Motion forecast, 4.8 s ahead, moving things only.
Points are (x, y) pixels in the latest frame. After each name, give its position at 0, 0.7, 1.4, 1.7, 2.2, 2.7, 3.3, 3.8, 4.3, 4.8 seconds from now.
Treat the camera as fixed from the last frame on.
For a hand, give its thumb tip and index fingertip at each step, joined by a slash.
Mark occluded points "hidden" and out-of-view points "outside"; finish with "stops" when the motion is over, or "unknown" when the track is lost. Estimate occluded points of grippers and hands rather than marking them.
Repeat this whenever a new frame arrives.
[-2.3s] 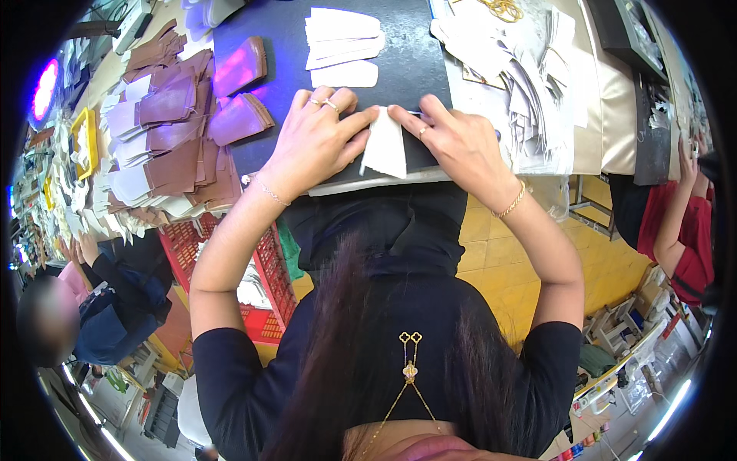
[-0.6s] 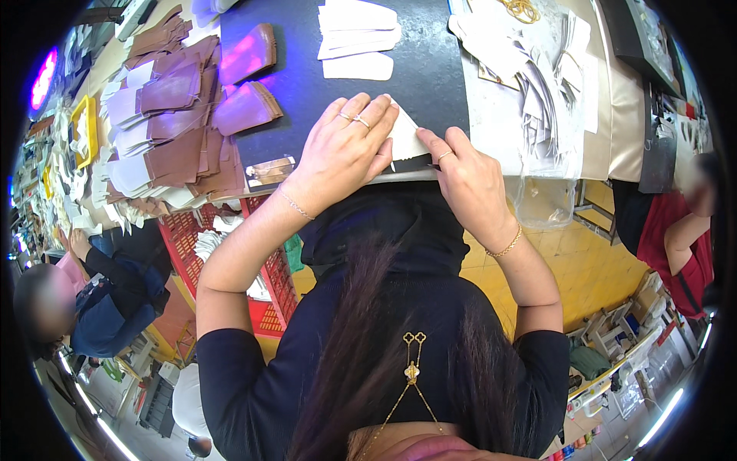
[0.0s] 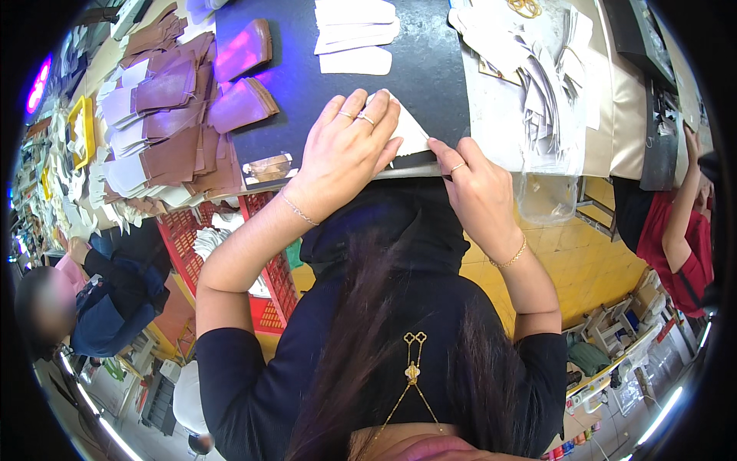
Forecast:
dark thread snips: hidden hidden (430, 115) (426, 112) (423, 115) (401, 77) (411, 96) (446, 108) (478, 121) (476, 170)
thin white tape strip: (419, 128) (427, 140) (439, 158) (439, 157) (439, 157) (439, 157) (439, 157) (438, 156) (438, 156) (449, 145)
left hand: (393, 140)/(393, 102) (415, 140)/(393, 103) (430, 144)/(386, 78) (430, 145)/(383, 80) (433, 147)/(386, 80) (435, 146)/(376, 76) unknown
right hand: (450, 167)/(436, 143) (446, 180)/(437, 149) (444, 120)/(433, 110) (433, 115)/(435, 108) (430, 112)/(432, 109) (407, 79)/(407, 72) (416, 98)/(417, 89) (414, 97)/(413, 88) (472, 134)/(476, 120) (456, 171)/(467, 145)

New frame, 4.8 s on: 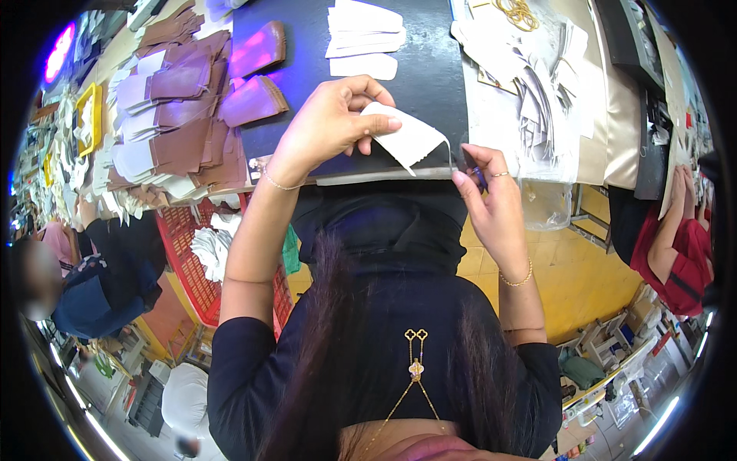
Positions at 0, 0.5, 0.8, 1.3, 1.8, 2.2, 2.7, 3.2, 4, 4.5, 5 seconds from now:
white tapered fabric piece: (405, 135) (404, 139) (400, 137) (386, 118) (385, 115) (385, 117) (389, 119) (394, 120) (398, 120) (399, 120) (392, 119)
dark thread snips: (473, 173) (476, 174) (434, 174) (412, 157) (412, 142) (410, 133) (429, 119) (422, 151) stops
thin white tape strip: (448, 148) (445, 145) (439, 139) hidden hidden hidden hidden (432, 124) (434, 121) (433, 120) (445, 144)
left hand: (402, 122)/(388, 110) (398, 116)/(382, 113) (397, 114)/(379, 113) (373, 177)/(389, 155) (375, 179)/(394, 155) (379, 180)/(396, 156) (377, 171)/(385, 146) (360, 124)/(363, 104) (366, 123)/(366, 96) (384, 135)/(377, 94) (363, 123)/(364, 81)
right hand: (454, 174)/(465, 149) (443, 175)/(465, 145) (414, 172)/(424, 160) (410, 158)/(411, 148) (409, 148)/(415, 140) (409, 138)/(416, 129) (414, 118)/(422, 121) (405, 151)/(410, 160) (409, 147)/(417, 158) (409, 146)/(418, 161) (407, 151)/(425, 154)

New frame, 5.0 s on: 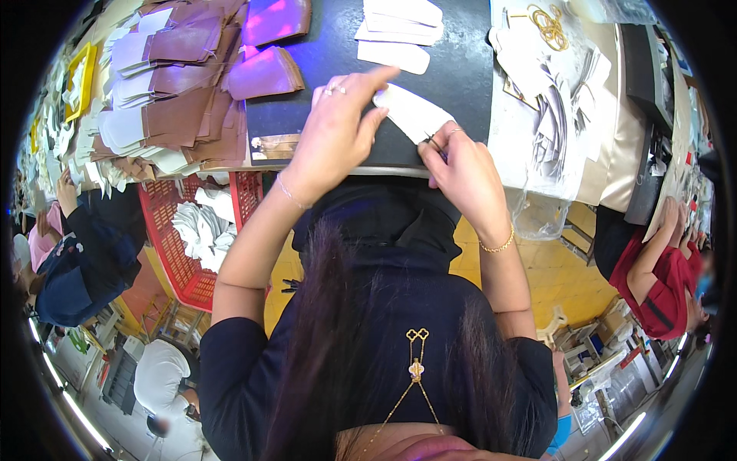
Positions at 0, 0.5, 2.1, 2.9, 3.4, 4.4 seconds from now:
dark thread snips: (435, 145) (415, 125) (404, 106) (372, 76) (407, 105) (509, 93)
thin white tape strip: (462, 147) (467, 170) (465, 138) (465, 138) (465, 149) (461, 142)
left hand: (381, 114)/(392, 70) (403, 170)/(413, 142) (403, 169)/(416, 141) (405, 173)/(418, 145) (404, 170)/(417, 143) (409, 138)/(409, 101)
right hand: (421, 149)/(438, 153) (429, 121)/(421, 115) (411, 97)/(406, 95) (381, 65)/(379, 61) (419, 104)/(418, 96) (485, 93)/(497, 70)

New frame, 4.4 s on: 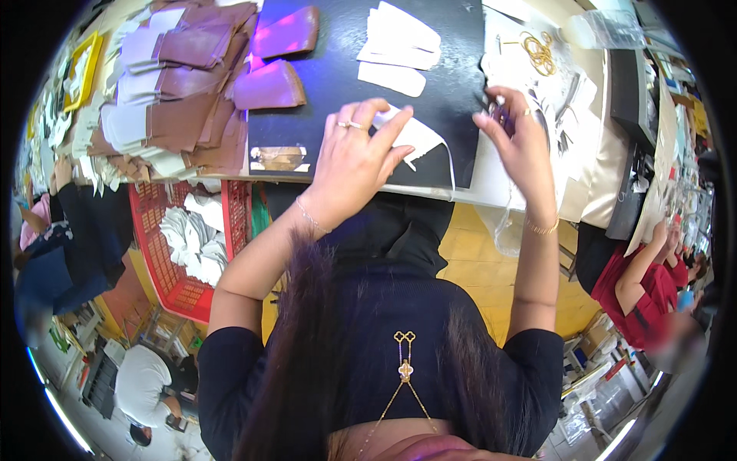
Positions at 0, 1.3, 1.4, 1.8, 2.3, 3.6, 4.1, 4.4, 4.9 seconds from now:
white tapered fabric piece: (415, 135) (441, 140) (490, 112) (508, 80) stops
white tapered fabric piece: (409, 28) (409, 28) (409, 28) (405, 28) (414, 114) (391, 152) stops
dark thread snips: (496, 112) (487, 181) (504, 190) (540, 209) (576, 167) (403, 134) (401, 128) (402, 127) (449, 174)
thin white tape strip: (449, 157) (481, 142) hidden hidden hidden hidden hidden hidden hidden
thin white tape strip: hidden hidden hidden hidden (546, 220) (366, 122) (370, 123) (369, 123) (403, 150)
left hand: (400, 151)/(402, 117) (437, 140)/(426, 120) (491, 114)/(481, 95) (381, 31)/(393, 7) (396, 128)/(399, 94) (366, 170)/(378, 153) (370, 169)/(377, 148) (369, 169)/(374, 148) (366, 166)/(377, 134)
right hand: (474, 112)/(486, 90) (477, 177)/(485, 155) (493, 183)/(503, 159) (529, 202)/(540, 170) (562, 165)/(563, 118) (376, 131)/(384, 123) (387, 129)/(398, 130) (387, 130)/(399, 131) (426, 161)/(433, 172)

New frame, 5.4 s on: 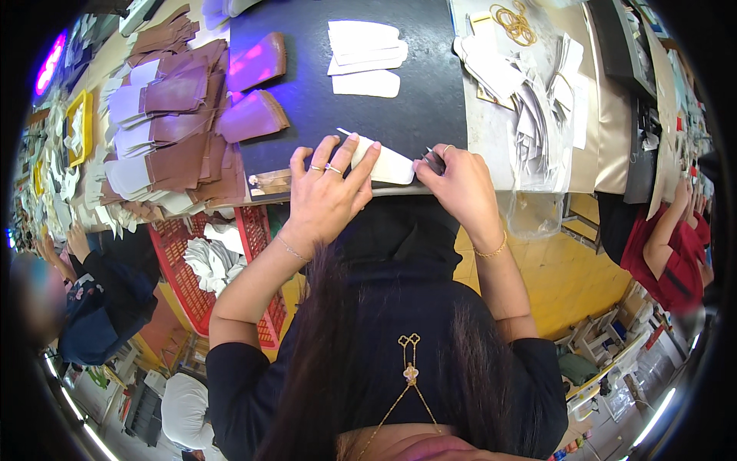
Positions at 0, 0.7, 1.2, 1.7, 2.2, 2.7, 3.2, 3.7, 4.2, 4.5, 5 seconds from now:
white tapered fabric piece: (383, 163) (418, 144) (415, 142) (424, 149) (423, 148) (422, 150) (420, 148) (406, 165) (425, 154) (487, 65) (487, 65)
white tapered fabric piece: (364, 35) (364, 35) (364, 35) (364, 35) (364, 35) (364, 35) (364, 35) (364, 35) (364, 35) (369, 39) (378, 47)
dark thread snips: (434, 161) (444, 122) (452, 127) (460, 133) (449, 159) (454, 171) (460, 184) (463, 178) (488, 169) (522, 176) (499, 167)
thin white tape strip: (397, 154) (419, 109) (426, 110) (426, 117) (425, 125) (426, 127) (441, 147) (447, 159) (470, 150) hidden hidden
left hand: (361, 177)/(376, 146) (399, 150)/(409, 131) (397, 150)/(405, 136) (405, 152)/(416, 132) (406, 149)/(411, 133) (407, 148)/(418, 127) (410, 144)/(412, 119) (398, 153)/(390, 140) (419, 141)/(410, 125) (435, 30)/outside (361, 52)/(365, 48)
right hand: (417, 163)/(434, 168) (443, 117)/(434, 107) (455, 128)/(437, 111) (442, 132)/(445, 117) (451, 161)/(442, 140) (453, 164)/(436, 140) (459, 181)/(459, 162) (457, 182)/(462, 161) (477, 160)/(481, 144) (511, 171)/(517, 155) (483, 161)/(489, 139)

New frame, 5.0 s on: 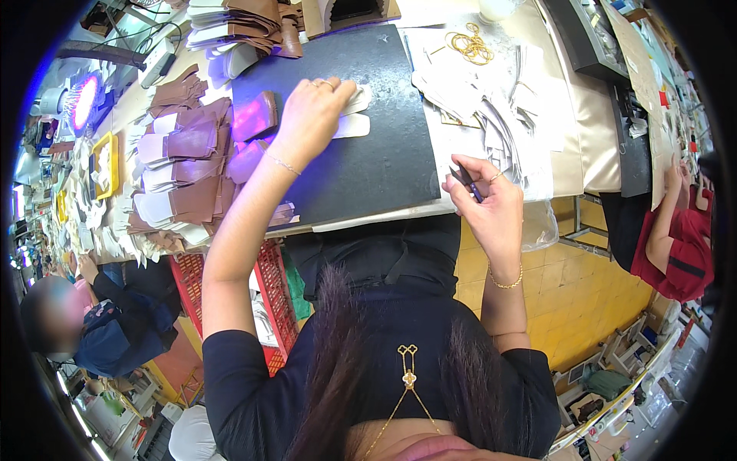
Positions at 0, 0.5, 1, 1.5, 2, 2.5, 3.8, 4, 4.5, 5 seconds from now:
white tapered fabric piece: (349, 95) (340, 168) (362, 170) (359, 164) (353, 171) (360, 177) (364, 177) stops
dark thread snips: (468, 182) (454, 173) (429, 161) (427, 153) (404, 163) (379, 156) (425, 159) (427, 161) (420, 172) (423, 174)
thin white tape strip: hidden hidden (442, 194) (400, 190) (395, 199) (389, 188) (383, 164) stops
left hand: (338, 100)/(339, 97) (333, 170)/(331, 154) (365, 181)/(356, 143) (370, 164)/(382, 165) (364, 183)/(354, 152) (355, 195)/(349, 179) (353, 195)/(346, 168) stops
right hand: (450, 179)/(455, 159) (433, 170)/(436, 148) (415, 164)/(408, 144) (383, 152)/(385, 142) (369, 167)/(370, 170) (355, 160)/(365, 168) (401, 164)/(411, 170) (401, 166)/(407, 164) (399, 171)/(407, 169) (393, 170)/(413, 177)

